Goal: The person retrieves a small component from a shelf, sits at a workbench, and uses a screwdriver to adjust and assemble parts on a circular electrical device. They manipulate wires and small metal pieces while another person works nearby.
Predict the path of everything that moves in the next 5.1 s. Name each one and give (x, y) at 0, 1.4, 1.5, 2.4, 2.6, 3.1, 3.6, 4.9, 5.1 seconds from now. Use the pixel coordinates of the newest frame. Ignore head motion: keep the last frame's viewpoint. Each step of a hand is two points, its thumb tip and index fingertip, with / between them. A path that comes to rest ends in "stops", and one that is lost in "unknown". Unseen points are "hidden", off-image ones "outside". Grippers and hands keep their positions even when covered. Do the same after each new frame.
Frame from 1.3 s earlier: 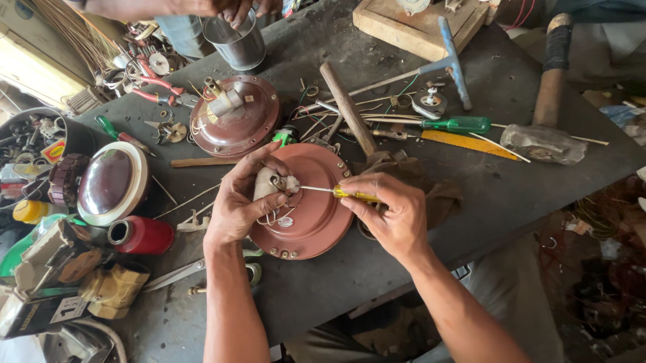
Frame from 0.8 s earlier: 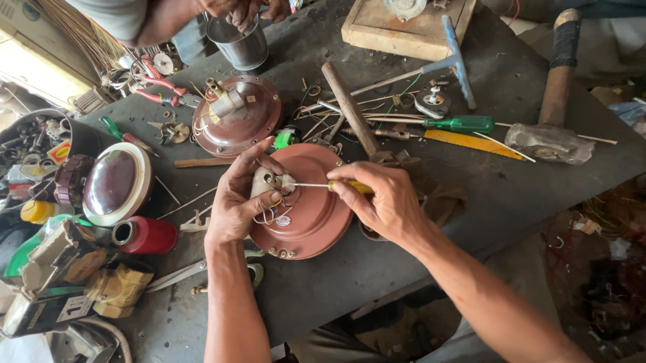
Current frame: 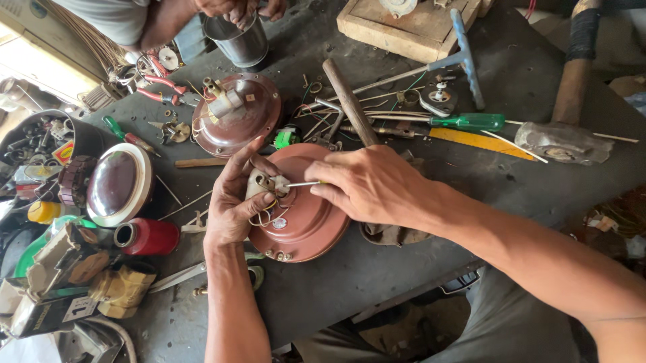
yellow-handled screwdriver: (321, 183) (307, 185) (313, 186) (294, 185) (303, 186) (283, 188) hidden (282, 185) (290, 189)
round reddish-brown fan motor with white capacitor: (297, 204) (296, 205) (296, 207) (292, 207) (289, 208) (287, 209) (282, 218) (272, 218) (272, 217)
left hand: (274, 201)/(257, 141) (277, 201)/(259, 140) (277, 201)/(259, 140) (278, 204)/(261, 139) (276, 201)/(262, 139) (281, 203)/(269, 142) (268, 210)/(271, 150) (240, 199)/(238, 135) (250, 208)/(226, 147)
right hand: (314, 193)/(315, 181) (314, 194)/(318, 182) (313, 193)/(316, 182) (314, 194)/(303, 179) (306, 191)/(303, 180) (308, 192)/(293, 181) (308, 196)/(288, 185) (289, 216)/(289, 204) (296, 216)/(289, 205)

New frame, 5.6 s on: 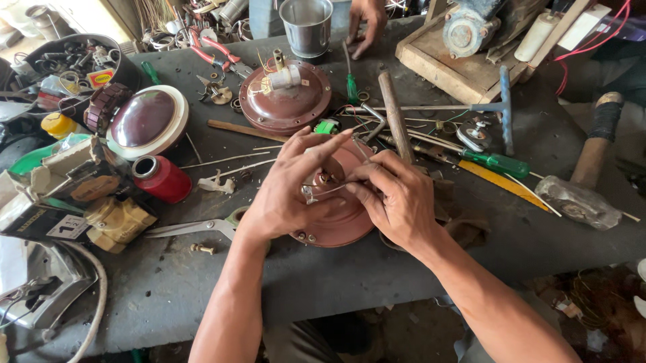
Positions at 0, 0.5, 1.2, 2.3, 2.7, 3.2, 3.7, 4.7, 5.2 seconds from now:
yellow-handled screwdriver: (365, 159) (362, 160) (363, 162) (384, 180) (381, 178) (380, 179) (387, 182) (397, 183) (379, 177)
round reddish-brown fan motor with white capacitor: (331, 193) (332, 193) (338, 197) (334, 201) (335, 200) (336, 201) (339, 198) (351, 190) (349, 184)
left hand: (336, 205)/(346, 128) (324, 197)/(345, 129) (333, 194)/(314, 156) (328, 195)/(291, 153) (327, 194)/(293, 150) (329, 190)/(292, 151) (329, 191)/(291, 151) (333, 184)/(290, 148) (329, 185)/(287, 147)
right hand: (348, 183)/(354, 176) (344, 186)/(345, 179) (346, 191)/(344, 181) (361, 180)/(356, 169) (359, 181)/(354, 169) (360, 180)/(354, 165) (384, 187)/(376, 172) (394, 187)/(388, 176) (382, 190)/(380, 177)

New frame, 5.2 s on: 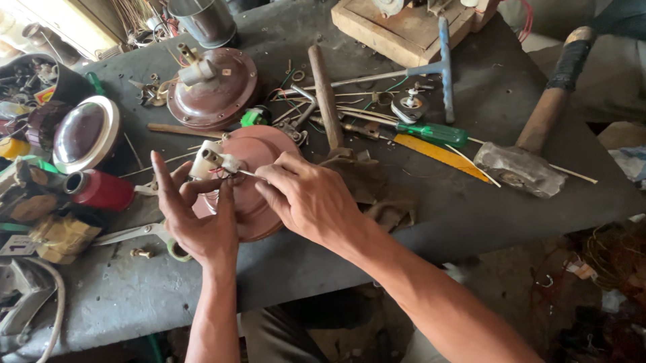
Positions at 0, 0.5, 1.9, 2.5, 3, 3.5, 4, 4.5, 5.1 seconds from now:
yellow-handled screwdriver: (258, 176) (265, 174) (269, 180) (269, 183) (271, 182) (268, 182) (250, 177) (240, 176) (239, 173)
left hand: (229, 185)/(154, 159) (228, 186)/(154, 161) (227, 187)/(150, 159) (227, 184)/(157, 156) (229, 183)/(161, 156) (230, 177)/(160, 151) (228, 176)/(163, 145) (222, 176)/(161, 141) (226, 176)/(167, 140)
right hand: (263, 189)/(261, 176) (263, 179)/(259, 152) (258, 186)/(245, 132) (259, 188)/(245, 136) (260, 188)/(251, 136) (260, 185)/(253, 141) (263, 187)/(258, 174) (255, 181)/(253, 177) (254, 184)/(252, 171)

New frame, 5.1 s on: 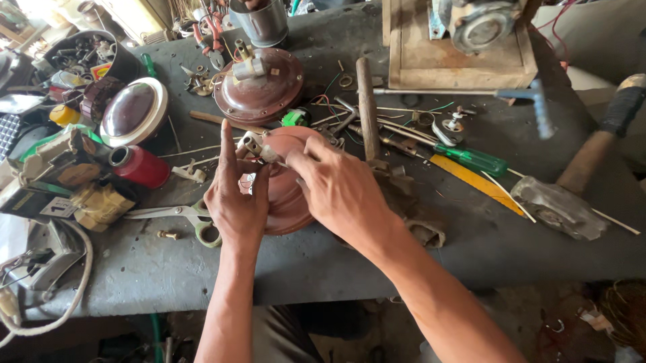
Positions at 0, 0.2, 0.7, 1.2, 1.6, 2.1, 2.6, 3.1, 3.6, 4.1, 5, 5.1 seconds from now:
yellow-handled screwdriver: (284, 165) (285, 165) (289, 164) (285, 162) (283, 162) (285, 164) (283, 164) (283, 165) (282, 164) (280, 164) (298, 174) (307, 175)
left hand: (267, 167)/(222, 124) (266, 165)/(220, 123) (265, 165)/(218, 123) (266, 165)/(217, 123) (266, 166)/(217, 123) (267, 165)/(219, 124) (266, 166)/(217, 123) (264, 167)/(213, 124) (259, 170)/(201, 122) (256, 172)/(197, 121) (235, 178)/(195, 131) (232, 180)/(190, 141)
right hand: (296, 179)/(296, 166) (289, 174)/(298, 165) (298, 170)/(296, 156) (294, 165)/(296, 162) (294, 165)/(295, 163) (295, 171)/(306, 172) (293, 165)/(302, 168) (292, 170)/(298, 170) (302, 169)/(288, 160) (301, 171)/(284, 159) (302, 179)/(296, 170) (306, 182)/(305, 171)

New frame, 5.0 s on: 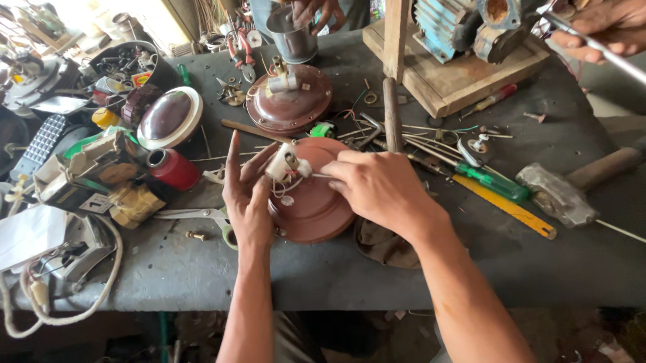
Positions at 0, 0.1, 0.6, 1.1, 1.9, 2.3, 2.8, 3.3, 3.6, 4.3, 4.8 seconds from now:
yellow-handled screwdriver: (327, 176) (337, 178) (293, 198) (277, 200) (309, 171) (326, 171) (327, 174) (335, 164) (335, 158) (325, 166) (327, 166)
round reddish-brown fan motor with white capacitor: (313, 191) (312, 190) (307, 192) (306, 192) stops
left hand: (266, 178)/(232, 132) (263, 179)/(227, 140) (279, 191)/(237, 158) (274, 196)/(239, 158) (293, 184)/(248, 143) (298, 186)/(264, 148) (298, 193)/(278, 150) (296, 196)/(273, 154) (299, 196)/(268, 158) (298, 193)/(254, 159) (297, 193)/(249, 149)
right hand: (331, 181)/(325, 173) (335, 185)/(334, 174) (291, 198)/(276, 181) (279, 197)/(266, 180) (289, 179)/(299, 167) (307, 182)/(313, 172) (313, 189)/(322, 178) (317, 171)/(328, 174) (318, 166)/(321, 159) (309, 178)/(311, 163) (318, 172)/(312, 159)

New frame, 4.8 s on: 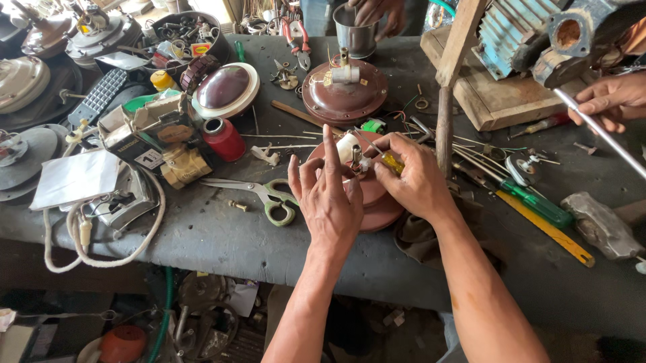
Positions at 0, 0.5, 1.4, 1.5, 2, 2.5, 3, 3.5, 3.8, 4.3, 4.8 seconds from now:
yellow-handled screwdriver: (387, 158) (391, 156) (419, 181) (418, 181) (414, 182) (402, 174) (404, 175) (403, 176) (408, 177) stops
round reddish-brown fan motor with white capacitor: (358, 182) (362, 182) (371, 180) stops
left hand: (352, 180)/(322, 129) (350, 180)/(319, 125) (356, 173)/(313, 126) (356, 173)/(313, 126) (355, 173)/(312, 125) (353, 168)/(308, 117) (353, 167)/(310, 117) (353, 168)/(308, 118) (354, 168)/(310, 119) (354, 168)/(311, 118) (357, 167)/(314, 113)
right hand: (377, 163)/(373, 149) (382, 158)/(375, 144) (423, 187)/(425, 170) (422, 187)/(424, 171) (413, 189)/(418, 170) (404, 185)/(406, 168) (398, 181)/(405, 165) (402, 181)/(406, 162) (402, 181)/(412, 155) (400, 186)/(411, 164) (403, 182)/(412, 163)

